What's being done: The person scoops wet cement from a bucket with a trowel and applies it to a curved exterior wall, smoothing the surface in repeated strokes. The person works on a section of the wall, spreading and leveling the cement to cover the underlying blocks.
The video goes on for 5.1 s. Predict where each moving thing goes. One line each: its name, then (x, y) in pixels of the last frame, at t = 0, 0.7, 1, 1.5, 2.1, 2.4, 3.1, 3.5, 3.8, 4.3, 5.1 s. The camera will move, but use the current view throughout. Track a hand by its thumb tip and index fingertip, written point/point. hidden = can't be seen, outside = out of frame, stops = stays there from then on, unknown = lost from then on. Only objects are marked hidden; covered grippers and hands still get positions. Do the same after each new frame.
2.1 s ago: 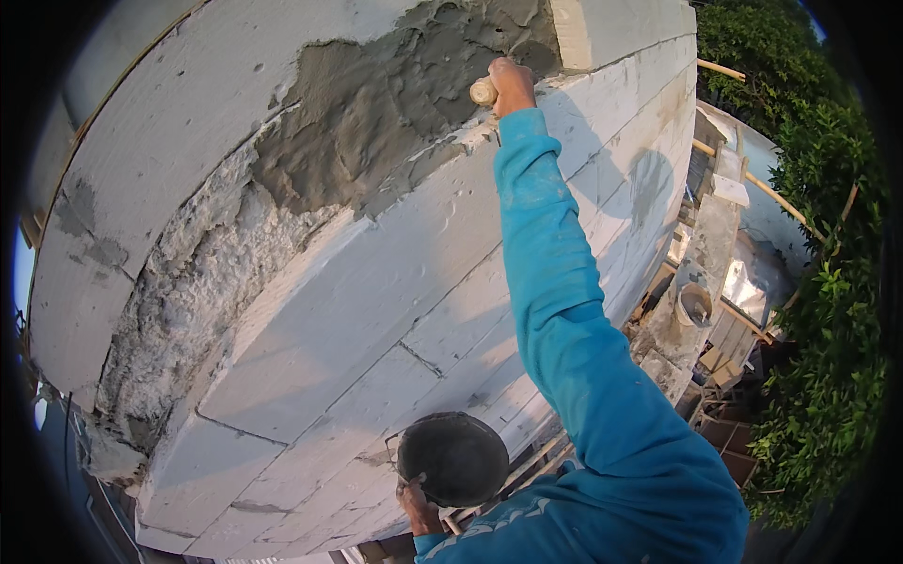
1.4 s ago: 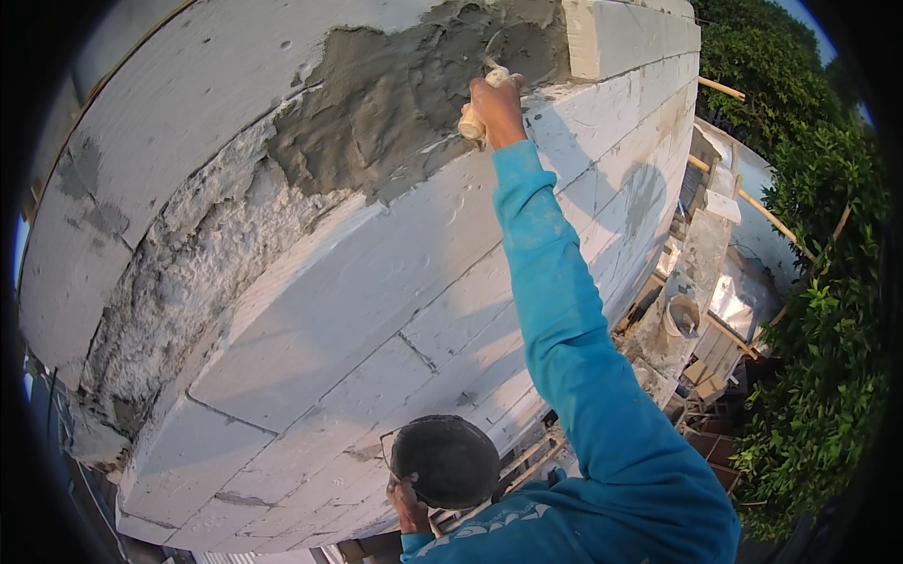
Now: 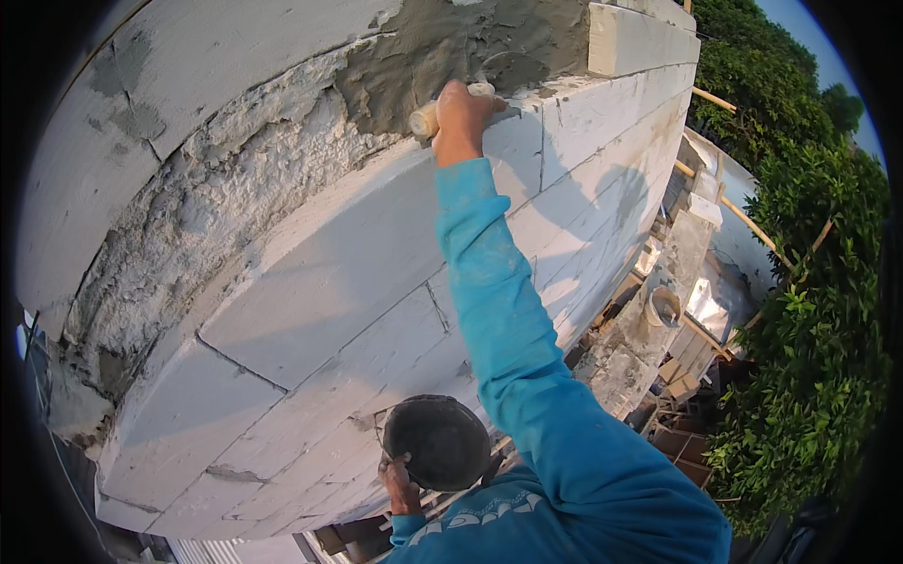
wooden-handled trowel: (483, 82) (473, 42) (450, 35) (408, 88) (375, 128) (364, 146) (281, 124) (287, 214) (377, 194) (495, 323) (535, 384)
black cement bucket: (436, 443) (420, 454) (421, 451) (426, 452) (416, 457) (412, 459) (414, 460) (425, 453) (436, 443) (452, 428) (456, 406)
left hand: (404, 457)/(397, 446) (389, 468)/(382, 457) (391, 462)/(383, 454) (396, 466)/(390, 456) (390, 471)/(383, 462) (388, 471)/(382, 464) (390, 472)/(382, 465) (393, 466)/(390, 457) (409, 455)/(403, 441) (427, 439)/(421, 421) (438, 405)/(435, 386)
right hand: (445, 90)/(480, 99) (444, 54)/(488, 59) (432, 54)/(485, 48) (366, 116)/(415, 112) (328, 169)/(396, 159) (313, 170)/(358, 171) (214, 173)/(289, 144) (307, 312)/(325, 252) (392, 279)/(410, 230) (544, 389)/(549, 343) (578, 384)/(571, 365)

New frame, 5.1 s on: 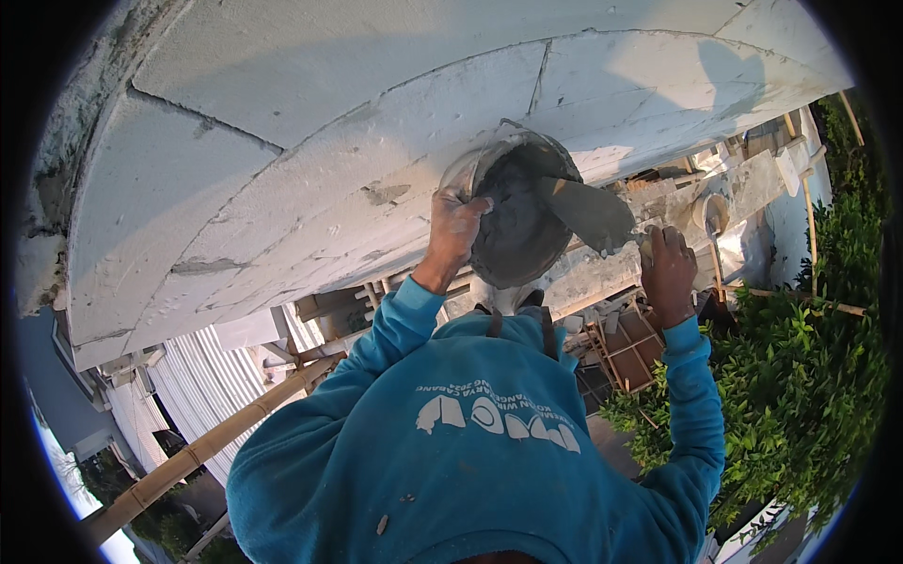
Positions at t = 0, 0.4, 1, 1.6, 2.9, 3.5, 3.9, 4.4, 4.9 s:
wooden-handled trowel: (604, 226) (536, 252) (640, 165) hidden hidden hidden hidden hidden hidden
black cement bucket: (514, 211) (534, 207) (555, 194) (564, 192) (574, 197) (576, 197) (577, 206) stops
left hand: (492, 203)/(495, 176) (507, 206)/(508, 172) (518, 188)/(515, 161) (531, 193)/(525, 165) (545, 197)/(537, 169) (546, 197)/(540, 169) (547, 204)/(542, 177) (539, 201)/(533, 181) (544, 207)/(541, 179)
right hand: (647, 255)/(654, 232) (560, 280)/(571, 263) (660, 223)/(670, 201) unknown

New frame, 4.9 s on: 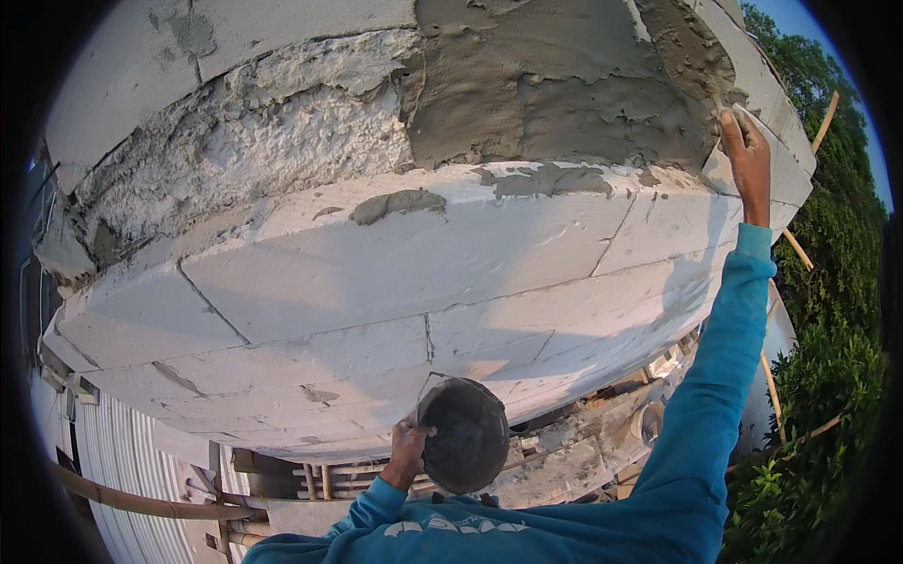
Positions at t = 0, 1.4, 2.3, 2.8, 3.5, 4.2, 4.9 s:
wooden-handled trowel: (705, 78) (542, 41) (589, 200) (705, 188) (720, 213) (506, 193) (760, 222)
black cement bucket: (461, 434) (468, 430) (449, 445) (436, 449) (441, 443) (451, 442) (440, 448)
left hand: (435, 432)/(437, 410) (443, 429)/(444, 405) (422, 439)/(424, 429) (410, 440)/(409, 431) (412, 435)/(409, 434) (423, 435)/(426, 425) (414, 439)/(408, 431)
right hand: (724, 113)/(717, 113) (592, 49)/(606, 24) (622, 251)/(636, 235) (728, 220)/(738, 213) (725, 238)/(714, 251) (541, 262)/(562, 244) (776, 260)/(784, 249)

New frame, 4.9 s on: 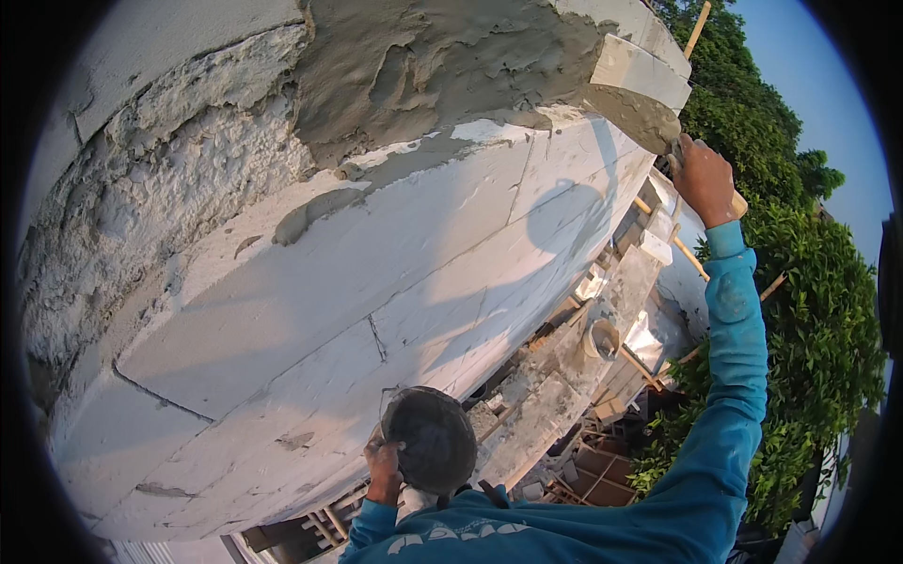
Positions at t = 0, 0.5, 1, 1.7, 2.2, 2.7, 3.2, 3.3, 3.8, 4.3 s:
wooden-handled trowel: (653, 130) (625, 117) (666, 140) (635, 135) (592, 129) (632, 137) (626, 114) (625, 116) (620, 119) (618, 116)
black cement bucket: (429, 440) (434, 430) (444, 420) (437, 426) (430, 430) (436, 427) (429, 428) (428, 430) (424, 437) (407, 447)
left hand: (401, 443)/(392, 439) (406, 437)/(400, 420) (415, 432)/(410, 413) (408, 438)/(401, 419) (401, 441)/(391, 422) (407, 439)/(400, 422) (403, 440)/(394, 421) (403, 441)/(395, 420) (396, 448)/(391, 435) (382, 459)/(374, 441)
right hand: (678, 158)/(683, 147) (652, 142)/(650, 133) (687, 169)/(689, 158) (650, 168)/(656, 160) (630, 154)/(626, 150) (647, 166)/(652, 167) (646, 144)/(647, 136) (649, 143)/(649, 136) (647, 159)/(657, 149) (647, 150)/(651, 142)

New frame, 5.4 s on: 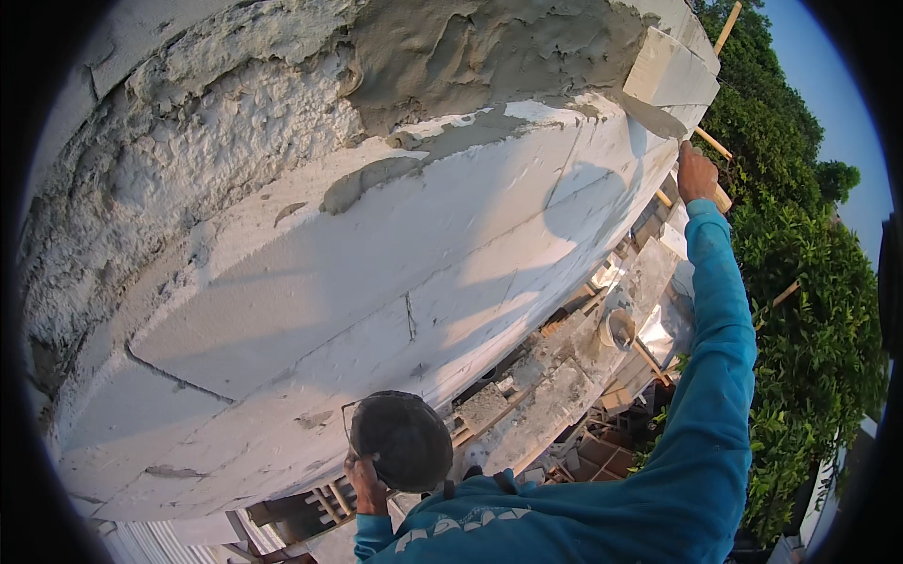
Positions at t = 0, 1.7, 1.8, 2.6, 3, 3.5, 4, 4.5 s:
wooden-handled trowel: (667, 128) (434, 220) (436, 226) (408, 428) (414, 422) (405, 402) (406, 486) (393, 471)
black cement bucket: (401, 441) (384, 450) (383, 451) (360, 458) (359, 460) (354, 454) (364, 462) (350, 466)
left hand: (374, 456)/(367, 442) (362, 465)/(355, 453) (362, 467)/(356, 455) (352, 478)/(345, 469) (348, 480)/(341, 468) (346, 471)/(333, 457) (356, 484)/(338, 462) (343, 490)/(327, 472)
right hand: (685, 156)/(686, 154) (469, 264)/(475, 239) (470, 283)/(474, 255) (444, 443)/(438, 422) (434, 423)/(437, 407) (453, 408)/(434, 391) (433, 496)/(434, 484) (430, 482)/(408, 467)

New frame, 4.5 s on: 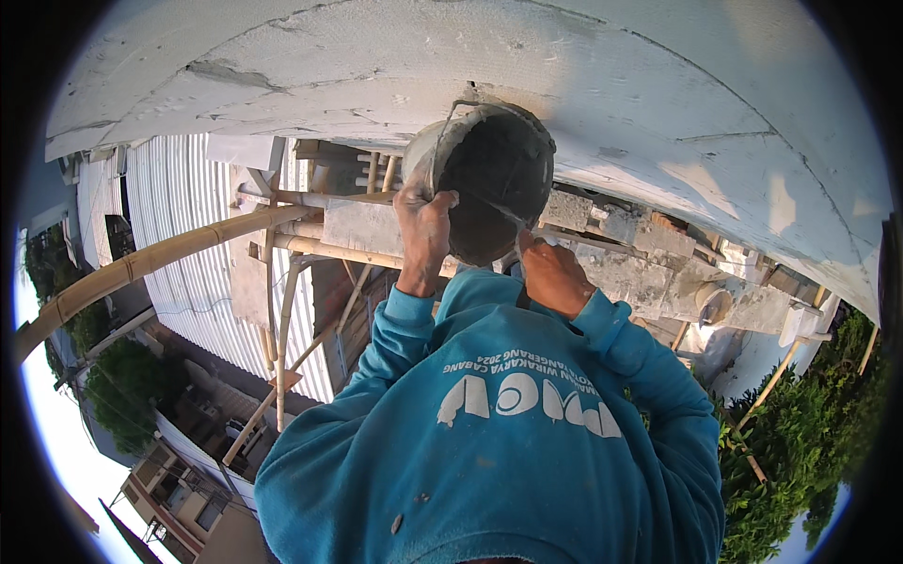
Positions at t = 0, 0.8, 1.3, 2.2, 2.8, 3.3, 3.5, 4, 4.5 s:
wooden-handled trowel: (511, 219) (504, 220) (553, 217) (569, 256) (715, 283) hidden hidden hidden hidden
black cement bucket: (484, 180) (470, 178) (471, 186) (551, 194) (575, 195) (565, 191) (554, 195) (562, 191) (551, 198)
left hand: (450, 200)/(448, 165) (436, 208)/(432, 170) (439, 205)/(436, 168) (512, 196)/(521, 166) (533, 180)/(542, 162) (516, 195)/(522, 185) (503, 201)/(512, 192) (518, 188)/(520, 187) (514, 186)/(512, 179)
right hand: (533, 264)/(528, 230) (534, 283)/(542, 239) (570, 277)/(581, 243) (562, 318)/(565, 301) (677, 339)/(670, 324) unknown

